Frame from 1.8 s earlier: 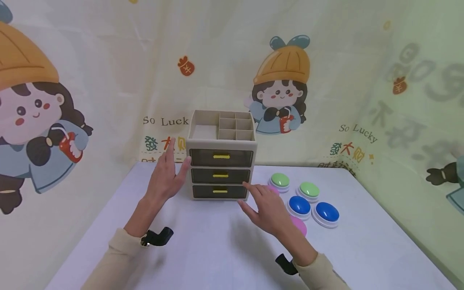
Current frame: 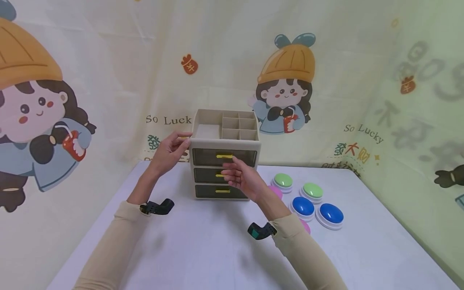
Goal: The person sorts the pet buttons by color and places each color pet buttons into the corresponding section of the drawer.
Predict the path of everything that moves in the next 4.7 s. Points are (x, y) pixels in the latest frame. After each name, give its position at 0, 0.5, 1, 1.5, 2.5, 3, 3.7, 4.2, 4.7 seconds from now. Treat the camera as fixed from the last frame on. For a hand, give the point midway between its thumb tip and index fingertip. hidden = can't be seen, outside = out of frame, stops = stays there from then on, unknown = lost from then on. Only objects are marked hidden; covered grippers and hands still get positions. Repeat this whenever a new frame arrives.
smoky translucent drawer with yellow handle: (224, 158) (225, 157) (224, 159) (224, 166) (223, 183) stops
right hand: (227, 163) (226, 158) (226, 161) (228, 169) (227, 191) (227, 194) (229, 218) (243, 219) (261, 206)

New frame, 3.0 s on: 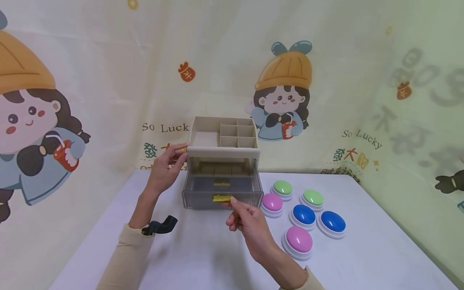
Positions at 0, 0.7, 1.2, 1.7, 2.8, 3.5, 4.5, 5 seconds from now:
right hand: (225, 203) (228, 229) (242, 229) (261, 215) (276, 193) (280, 186) stops

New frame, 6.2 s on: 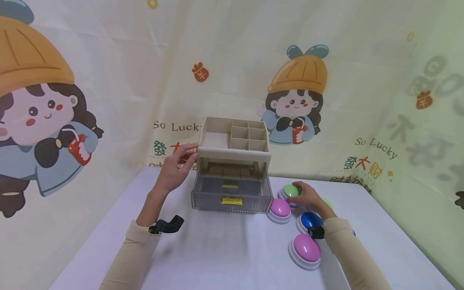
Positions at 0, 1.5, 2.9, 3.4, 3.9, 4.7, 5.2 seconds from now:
green pet button with white base: (290, 193) (289, 185) (292, 182) (285, 188) (277, 187) (258, 179) (240, 173)
right hand: (290, 193) (289, 184) (295, 181) (288, 190) (279, 192) (259, 185) (240, 180)

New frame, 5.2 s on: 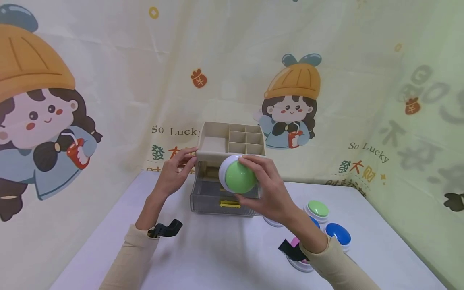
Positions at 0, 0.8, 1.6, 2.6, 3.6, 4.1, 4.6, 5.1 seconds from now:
green pet button with white base: (238, 175) (220, 171) (217, 178) (216, 193) stops
right hand: (237, 182) (217, 172) (215, 177) (214, 178) (227, 185) (240, 185) (266, 178) (283, 175)

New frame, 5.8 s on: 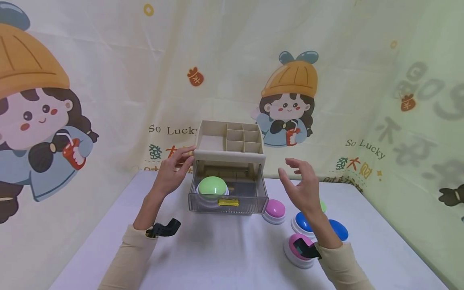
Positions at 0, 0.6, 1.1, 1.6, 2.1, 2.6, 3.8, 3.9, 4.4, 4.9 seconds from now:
green pet button with white base: (323, 206) (323, 206) (323, 206) (323, 206) (323, 206) (323, 206) (323, 206) (323, 206) (323, 206) (311, 205)
right hand: (283, 166) (277, 172) (278, 177) (284, 180) (294, 182) (303, 185) (316, 200) (316, 201) (316, 203) (316, 206)

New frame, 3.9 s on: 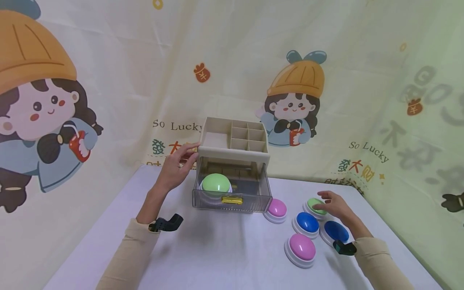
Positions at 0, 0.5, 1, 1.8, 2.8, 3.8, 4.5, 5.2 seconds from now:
green pet button with white base: (316, 208) (316, 208) (316, 207) (316, 202) (311, 193) (308, 180) (297, 179) (278, 176)
right hand: (318, 202) (318, 204) (317, 207) (318, 202) (312, 191) (309, 178) (299, 176) (279, 171)

